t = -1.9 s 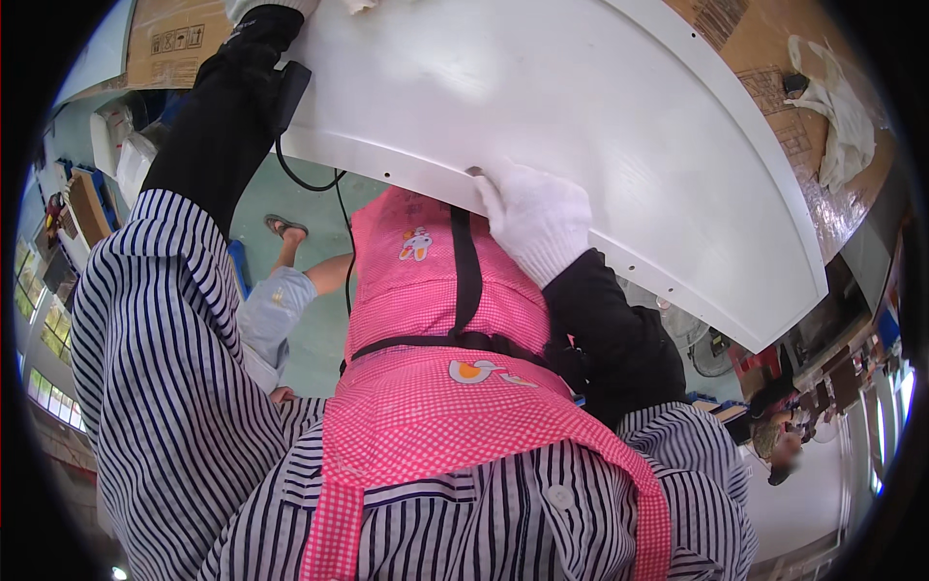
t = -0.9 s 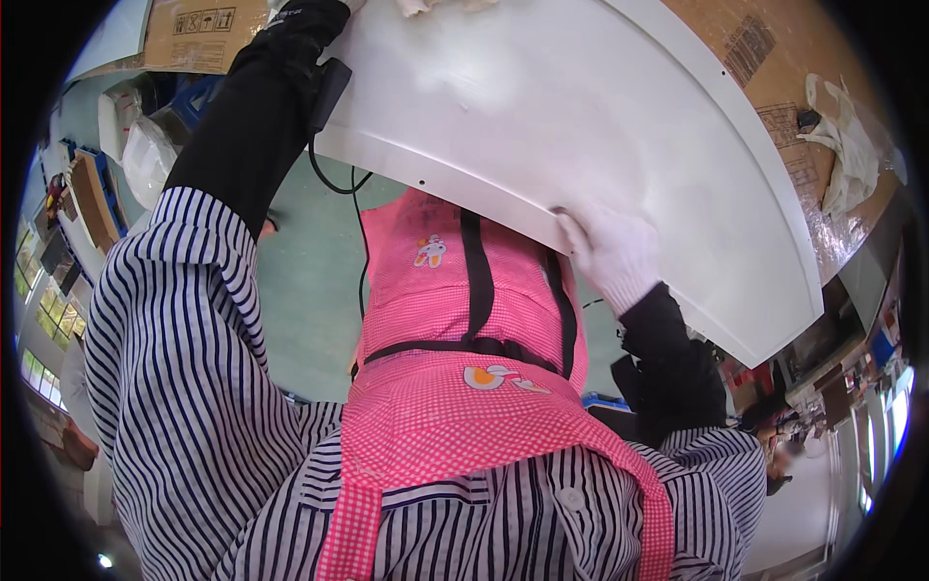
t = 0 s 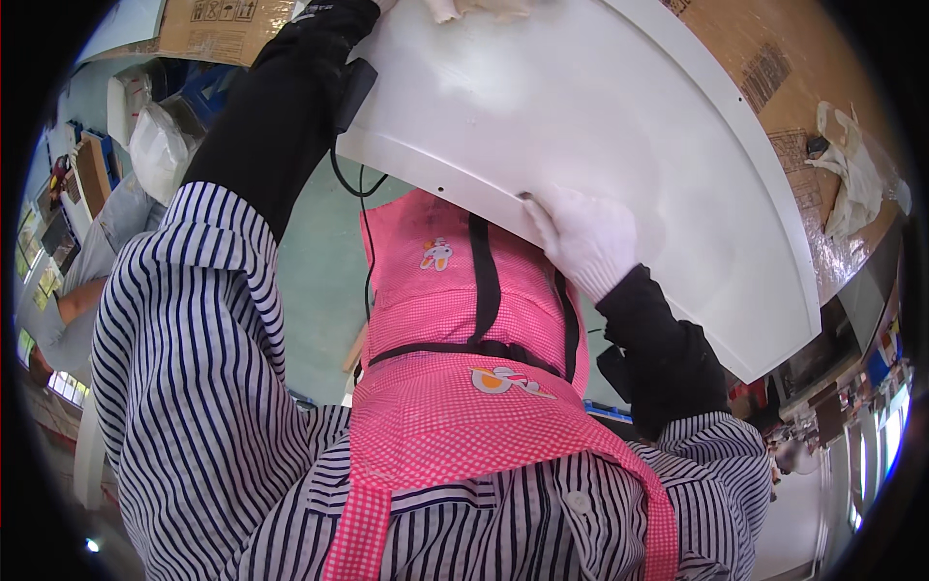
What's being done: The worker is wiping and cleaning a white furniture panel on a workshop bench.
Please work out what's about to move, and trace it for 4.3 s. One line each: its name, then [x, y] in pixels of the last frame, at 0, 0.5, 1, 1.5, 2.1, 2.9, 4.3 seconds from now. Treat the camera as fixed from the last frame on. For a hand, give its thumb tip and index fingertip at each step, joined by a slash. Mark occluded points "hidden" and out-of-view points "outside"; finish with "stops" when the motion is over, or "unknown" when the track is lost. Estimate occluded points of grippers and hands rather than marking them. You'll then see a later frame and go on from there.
right hand: [534, 206]/[542, 208] [599, 251]/[597, 242] [485, 177]/[491, 171] [644, 286]/[641, 272] [639, 274]/[636, 264] [582, 234]/[584, 234] [645, 53]/[649, 35]

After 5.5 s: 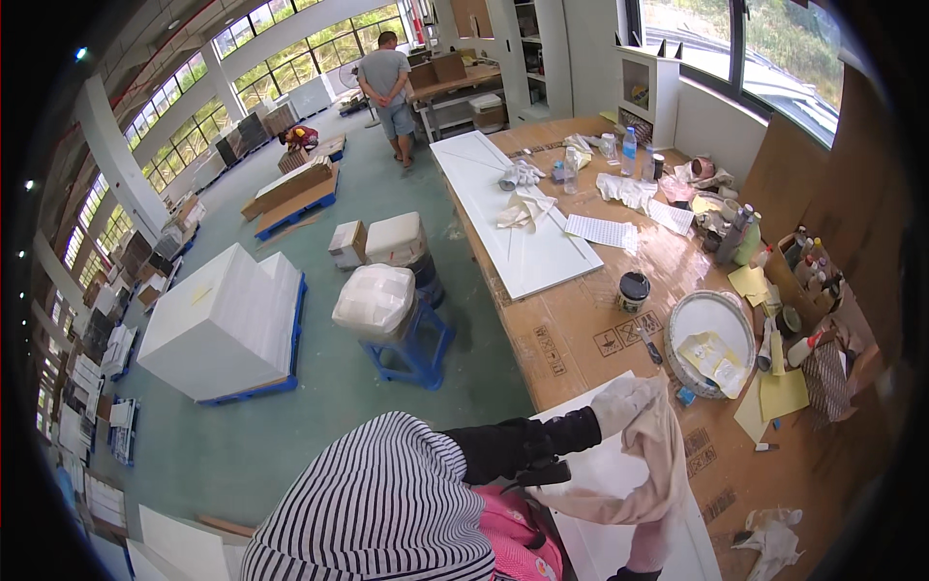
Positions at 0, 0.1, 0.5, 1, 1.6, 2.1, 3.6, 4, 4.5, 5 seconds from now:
beige wiping cloth: [656, 468] [668, 477] outside outside [664, 459] [463, 470] [659, 459] [473, 466] [483, 480] [505, 497]
left hand: [644, 381]/[646, 398] [639, 386]/[641, 408] [782, 504]/[737, 274] [803, 472]/[797, 265] [517, 364]/[532, 299] [528, 372]/[540, 351] [545, 372]/[562, 353] stops
right hand: [673, 501]/[672, 469] [685, 511]/[690, 477] outside outside [640, 454]/[672, 452] [493, 480]/[485, 465] [630, 458]/[651, 448] [508, 459]/[508, 453] [511, 472]/[505, 466] [530, 490]/[522, 478]

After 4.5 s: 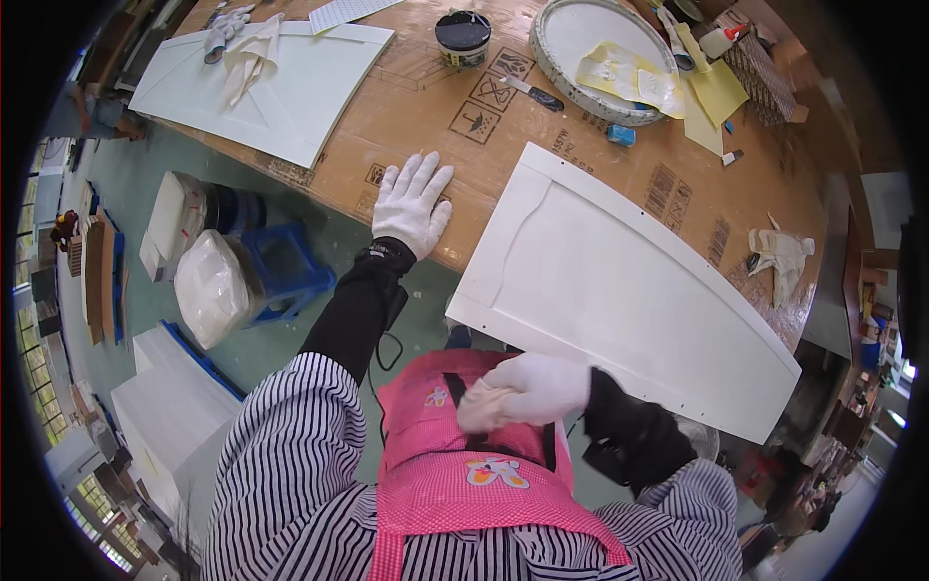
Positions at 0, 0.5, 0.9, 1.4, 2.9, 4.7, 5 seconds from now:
beige wiping cloth: [483, 405] [517, 397] [460, 402] [470, 288] [585, 190] [771, 372] [742, 291]
left hand: [442, 206]/[443, 169] [439, 204]/[439, 167] [442, 205]/[443, 167] [450, 204]/[451, 167] [438, 209]/[442, 171] [616, 315]/[619, 274] [723, 318]/[732, 286]
right hand: [508, 384]/[491, 374] [539, 378]/[516, 363] [483, 389]/[465, 375] [504, 309]/[496, 285] [567, 218]/[578, 216] [768, 381]/[777, 380] [730, 327]/[741, 306]

